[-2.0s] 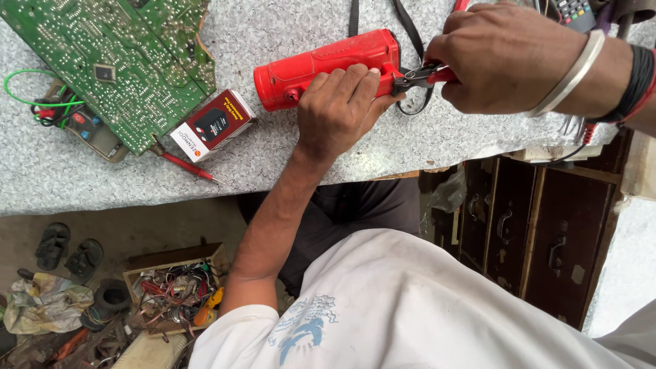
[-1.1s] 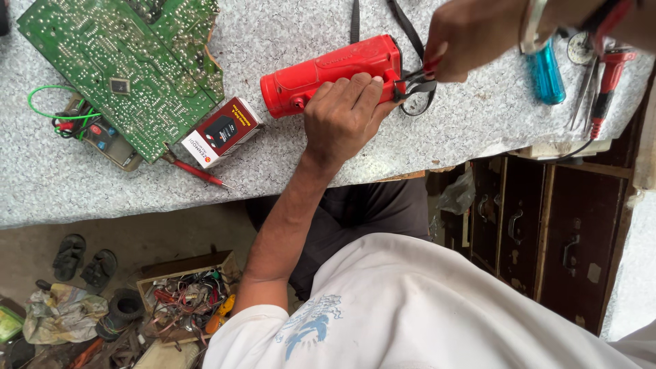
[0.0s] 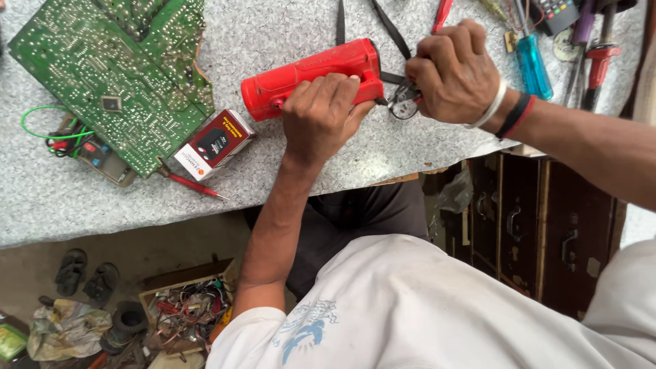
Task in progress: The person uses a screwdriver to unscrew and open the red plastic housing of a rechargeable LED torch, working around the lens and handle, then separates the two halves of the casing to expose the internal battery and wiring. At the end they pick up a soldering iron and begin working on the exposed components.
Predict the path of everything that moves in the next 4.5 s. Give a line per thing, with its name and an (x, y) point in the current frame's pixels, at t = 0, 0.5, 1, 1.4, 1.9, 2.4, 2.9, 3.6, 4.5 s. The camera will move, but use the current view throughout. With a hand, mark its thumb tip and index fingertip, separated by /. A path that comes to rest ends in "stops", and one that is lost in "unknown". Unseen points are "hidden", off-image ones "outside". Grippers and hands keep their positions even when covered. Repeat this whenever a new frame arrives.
red torch body: (314, 80) (310, 66) (311, 66) (311, 73) (319, 82) (302, 64) (319, 62) (356, 87) (378, 64)
red-handled cutting pliers: (412, 94) (408, 53) (403, 30) (448, 42) (472, 41) (502, 40) stops
red-handled screwdriver: (442, 14) (442, 14) (442, 14) (442, 14) (433, 26) outside (400, 25) (409, 45) (490, 73)
black strap: (395, 39) (395, 39) (395, 39) (405, 67) (403, 41) stops
left hand: (370, 104)/(352, 77) (369, 57)/(342, 39) (365, 54)/(341, 39) (365, 67)/(347, 53) (367, 82)/(357, 64) (287, 94)/(275, 43) (317, 109)/(285, 53) (363, 169)/(364, 90) (399, 129)/(399, 61)
right hand: (418, 74)/(413, 62) (377, 56)/(391, 39) (373, 46)/(389, 52) (425, 39)/(446, 39) (427, 10)/(425, 2) outside (388, 28)/(388, 10) (413, 36)/(406, 35) (481, 72)/(481, 61)

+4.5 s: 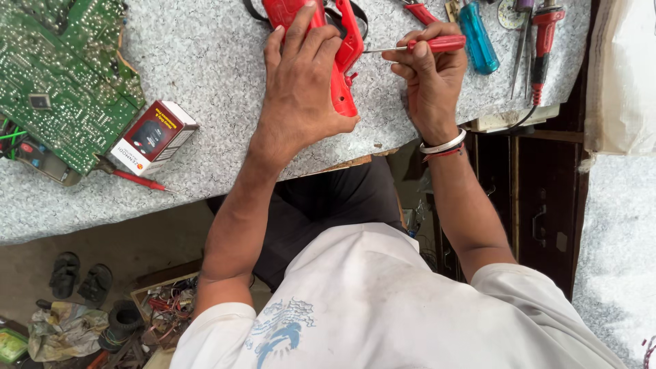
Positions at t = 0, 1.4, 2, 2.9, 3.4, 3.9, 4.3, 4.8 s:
red torch body: (318, 43) (299, 52) (301, 49) (304, 49) (304, 50) (303, 48) (318, 43) (325, 40)
red-handled screwdriver: (425, 45) outside (368, 12) outside outside outside outside outside
left hand: (348, 110)/(338, 39) (342, 87)/(313, 58) (338, 83)/(312, 52) (341, 83)/(318, 59) (341, 84)/(318, 58) (342, 84)/(318, 55) (362, 74)/(339, 43) (368, 80)/(348, 48)
right hand: (424, 45)/(425, 34) outside (345, 10)/outside outside outside outside outside outside

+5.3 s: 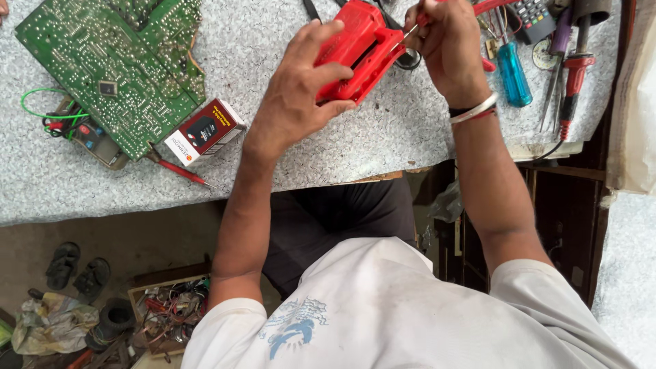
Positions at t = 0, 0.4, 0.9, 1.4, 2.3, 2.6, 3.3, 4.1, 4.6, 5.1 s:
red torch body: (346, 62) (341, 57) (346, 62) (348, 61) (316, 63) (323, 77) (321, 71) (321, 63) stops
red-handled screwdriver: (422, 21) (417, 9) (405, 7) (413, 11) (418, 1) outside (399, 24) (386, 35) (389, 49) (392, 61)
left hand: (356, 112)/(348, 68) (350, 92)/(314, 28) (339, 73)/(313, 25) (329, 58)/(313, 14) (304, 96)/(302, 23) (316, 118)/(316, 34) (338, 88)/(325, 37) (340, 80)/(347, 43) (334, 88)/(352, 50) (340, 96)/(367, 51)
right hand: outside/(422, 8) (399, 19)/(402, 9) (381, 27)/(372, 3) (390, 39)/(375, 6) (410, 12)/(397, 10) outside (390, 24)/outside (382, 49)/(372, 14) (381, 57)/(389, 43) (379, 50)/(405, 42)

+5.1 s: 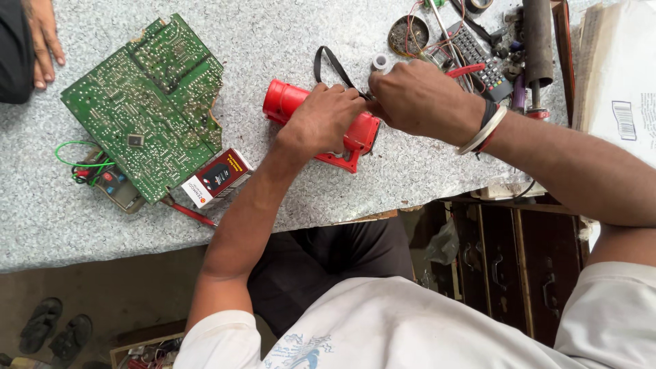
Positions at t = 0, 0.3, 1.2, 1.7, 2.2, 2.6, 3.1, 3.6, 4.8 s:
red torch body: (322, 120) (327, 121) (313, 146) (315, 143) (311, 143) (311, 150) (308, 149) (312, 142) (315, 136)
red-handled screwdriver: (380, 119) (381, 125) (380, 160) (378, 153) (384, 158) (381, 152) (379, 143) (377, 135) (372, 123)
left hand: (336, 148)/(358, 111) (345, 143)/(361, 131) (343, 162)/(354, 140) (342, 159)/(353, 139) (340, 155)/(353, 138) (340, 159)/(351, 137) (339, 159)/(350, 138) (332, 155)/(345, 135) (331, 156)/(350, 127)
right hand: (368, 111)/(389, 104) (374, 142)/(372, 128) (380, 173)/(372, 139) (371, 166)/(390, 155) (379, 163)/(382, 149) (380, 162)/(379, 134) (378, 163)/(359, 150) (366, 145)/(387, 134) (363, 130)/(380, 116)

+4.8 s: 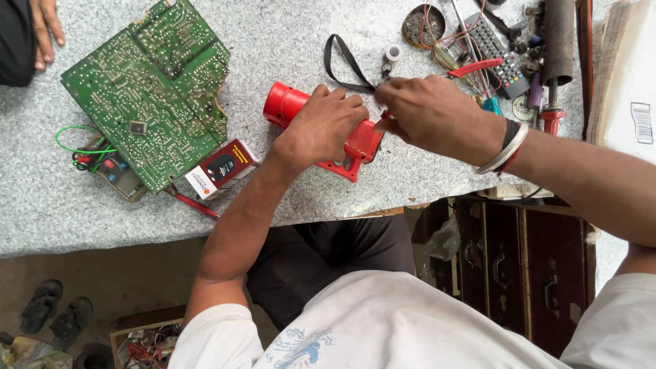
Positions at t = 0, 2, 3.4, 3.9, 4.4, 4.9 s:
red torch body: (323, 127) (329, 136) (335, 151) (347, 155) (361, 144) (360, 141)
red-handled screwdriver: (385, 117) (428, 99) stops
left hand: (339, 149)/(360, 119) (311, 100)/(301, 86) (349, 169)/(310, 129) (367, 179)/(317, 138) (347, 151)/(339, 117) (353, 150)/(326, 113)
right hand: (376, 124)/(394, 109) (363, 158)/(377, 119) (341, 166)/(336, 124) (361, 167)/(341, 132) (463, 122)/(459, 114) (559, 137)/(534, 121)

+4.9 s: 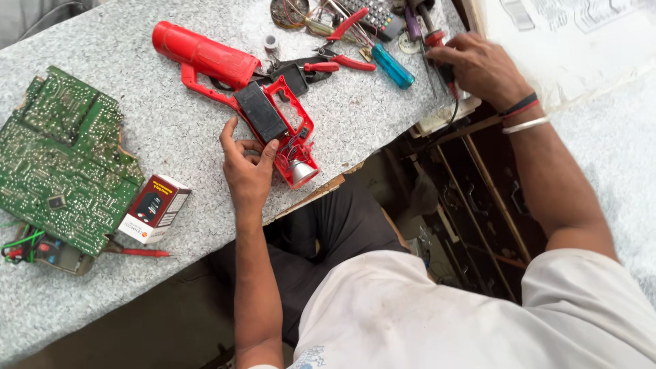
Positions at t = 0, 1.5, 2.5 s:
red soldering iron: (439, 47) (457, 111) (553, 128)
flat metal file: hidden (406, 77) (394, 112)
left hand: (276, 142)/(237, 119) (393, 95)/(389, 92) (406, 110)/(399, 96)
right hand: (445, 53)/(418, 49) (448, 121)/(451, 108) (557, 132)/(560, 125)

